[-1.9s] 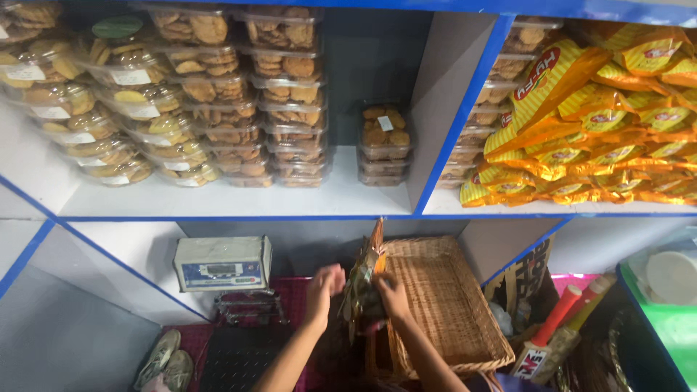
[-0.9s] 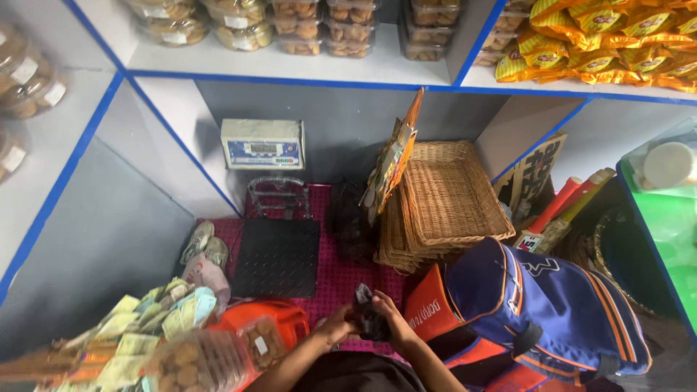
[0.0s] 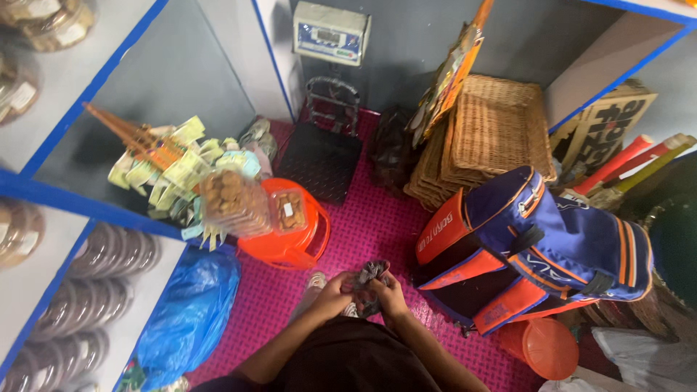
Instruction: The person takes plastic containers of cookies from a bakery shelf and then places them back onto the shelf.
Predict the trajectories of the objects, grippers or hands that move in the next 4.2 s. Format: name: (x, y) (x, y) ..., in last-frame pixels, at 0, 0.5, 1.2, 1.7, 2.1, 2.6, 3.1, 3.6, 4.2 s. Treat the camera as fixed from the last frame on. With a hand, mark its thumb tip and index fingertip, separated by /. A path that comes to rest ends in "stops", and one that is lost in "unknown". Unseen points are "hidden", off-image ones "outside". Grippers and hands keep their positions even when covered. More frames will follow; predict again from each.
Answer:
dark grey wiping cloth: (367, 286) (328, 291) (311, 257) (318, 246) (331, 250) (328, 232) (370, 228) (368, 188) (294, 172)
clear cookie box with white label: (289, 210) (289, 210) (289, 210) (299, 213) (313, 212) (306, 183) (320, 189) (346, 211) (328, 217)
left hand: (356, 297)/(360, 279) (323, 281)/(322, 284) (294, 257)/(294, 256) (295, 239)/(291, 240) (306, 237)/(301, 239) (288, 207)/(297, 197) (296, 214)/(305, 196) (312, 232)/(325, 215) (301, 232)/(310, 212)
right hand: (368, 283)/(371, 280) (326, 292)/(333, 277) (309, 244)/(313, 244) (315, 232)/(321, 229) (331, 234)/(335, 229) (325, 214)/(330, 211) (373, 215)/(381, 198) (358, 185)/(365, 168) (288, 180)/(285, 158)

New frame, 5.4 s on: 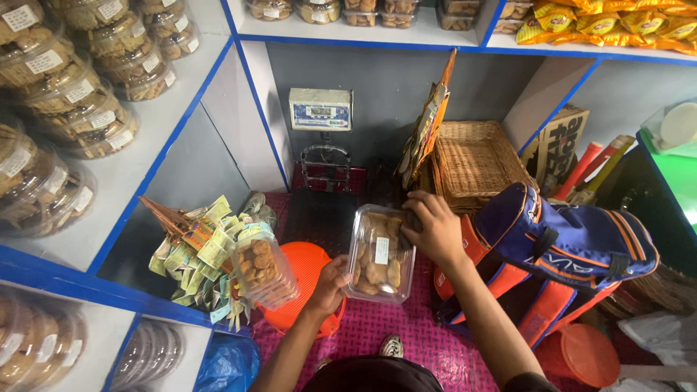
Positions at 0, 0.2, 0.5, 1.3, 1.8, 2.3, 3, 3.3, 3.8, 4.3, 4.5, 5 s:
dark grey wiping cloth: (413, 221) (444, 196) (487, 201) (477, 201) (470, 122) (467, 74) (476, 6) outside outside outside (469, 12) (422, 167)
clear cookie box with white label: (381, 254) (396, 244) (413, 226) (451, 158) (450, 87) (449, 32) outside outside outside stops
left hand: (350, 274)/(356, 257) (366, 264)/(371, 250) (389, 246)/(391, 236) (429, 168)/(425, 153) (435, 109)/(424, 87) (434, 43)/(423, 34) outside outside outside outside outside (419, 160)/(425, 176)
right hand: (403, 225)/(406, 207) (434, 201)/(440, 183) (474, 204)/(482, 189) (474, 186)/(478, 182) (466, 105)/(470, 103) (467, 51)/(475, 37) outside outside outside outside outside (425, 147)/(427, 148)

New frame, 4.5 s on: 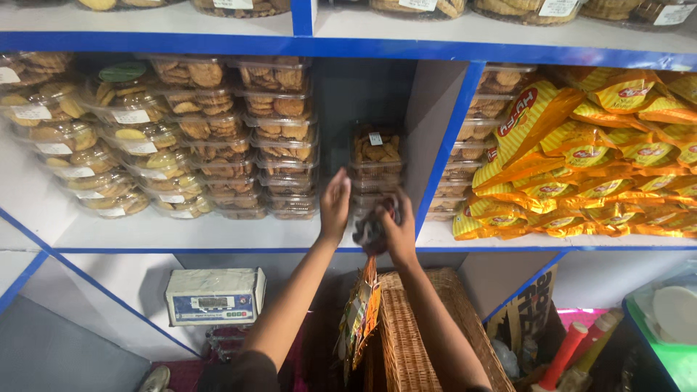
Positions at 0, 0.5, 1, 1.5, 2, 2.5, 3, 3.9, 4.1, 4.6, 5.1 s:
dark grey wiping cloth: (375, 228) outside outside outside outside outside outside outside outside outside outside
left hand: (348, 183)/(342, 173) (344, 388)/outside outside outside outside outside outside outside outside outside outside
right hand: (376, 204)/(396, 188) (347, 380)/(350, 378) outside outside outside outside outside outside outside outside outside

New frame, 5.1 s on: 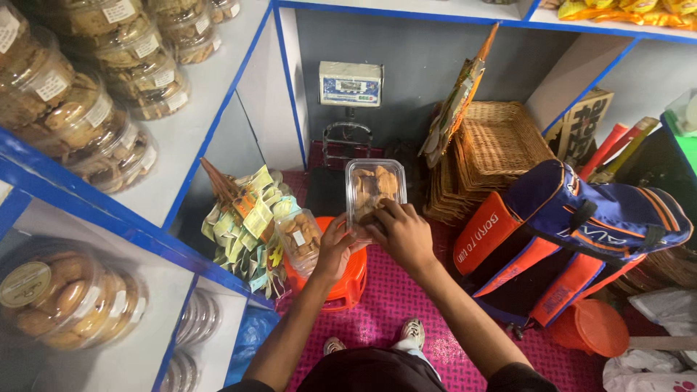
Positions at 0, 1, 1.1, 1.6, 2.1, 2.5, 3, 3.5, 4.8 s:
dark grey wiping cloth: (372, 222) (467, 185) (475, 193) (521, 205) (534, 173) (504, 135) (493, 93) (506, 53) outside
clear cookie box without label: (376, 194) (475, 171) (482, 170) (490, 174) (473, 145) (470, 91) (472, 47) (501, 5) outside
left hand: (356, 232)/(349, 213) (447, 216)/(441, 200) (456, 211)/(450, 193) (467, 207)/(456, 187) (453, 171)/(442, 155) (450, 117)/(441, 104) (446, 72)/(439, 61) (475, 25)/(467, 21) outside
right hand: (371, 228)/(374, 212) (458, 197)/(455, 189) (466, 206)/(463, 198) (519, 217)/(511, 205) (528, 178)/(525, 164) (498, 126)/(500, 118) (493, 83)/(496, 79) (503, 33)/(520, 14) outside

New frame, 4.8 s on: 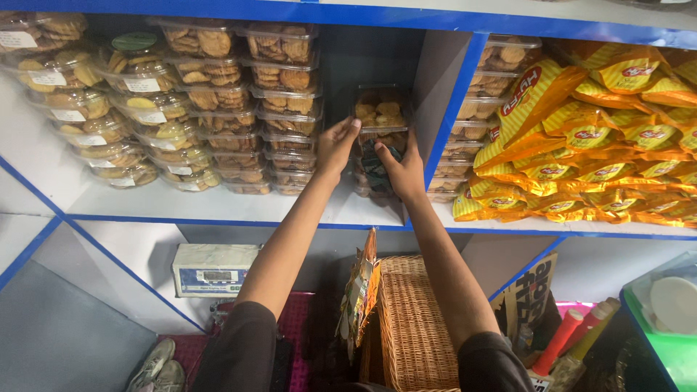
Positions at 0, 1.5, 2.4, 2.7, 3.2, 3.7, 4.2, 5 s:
dark grey wiping cloth: (378, 168) (349, 336) outside outside outside outside outside outside
left hand: (360, 118)/(354, 113) (335, 324)/(346, 345) outside outside outside outside outside outside
right hand: (371, 137)/(408, 116) (347, 311)/(346, 316) outside outside outside outside outside outside

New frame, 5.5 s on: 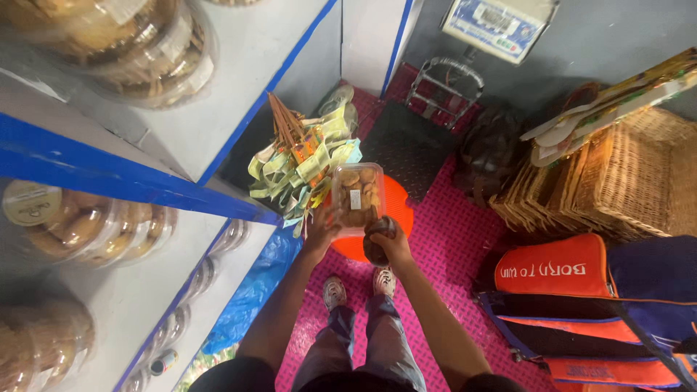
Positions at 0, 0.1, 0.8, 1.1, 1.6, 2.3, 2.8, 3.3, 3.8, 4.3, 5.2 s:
dark grey wiping cloth: (378, 241) (383, 241) (404, 269) (449, 230) (450, 262) (551, 305) (613, 333) (646, 342) outside outside outside
clear cookie box with white label: (357, 198) (362, 195) (404, 226) (426, 252) (489, 241) (526, 249) (579, 258) (642, 263) outside outside outside
left hand: (342, 226)/(331, 201) (348, 227)/(336, 201) (369, 259)/(363, 226) (386, 274)/(384, 238) (439, 283)/(437, 239) (482, 281)/(475, 245) (534, 293)/(521, 253) (578, 284)/(563, 245) (657, 188)/(642, 153) outside outside
right hand: (368, 239)/(382, 219) (371, 239)/(386, 216) (396, 280)/(403, 255) (442, 246)/(453, 222) (449, 271)/(451, 254) (549, 328)/(551, 303) (600, 346)/(611, 322) (642, 325)/(654, 315) outside outside outside

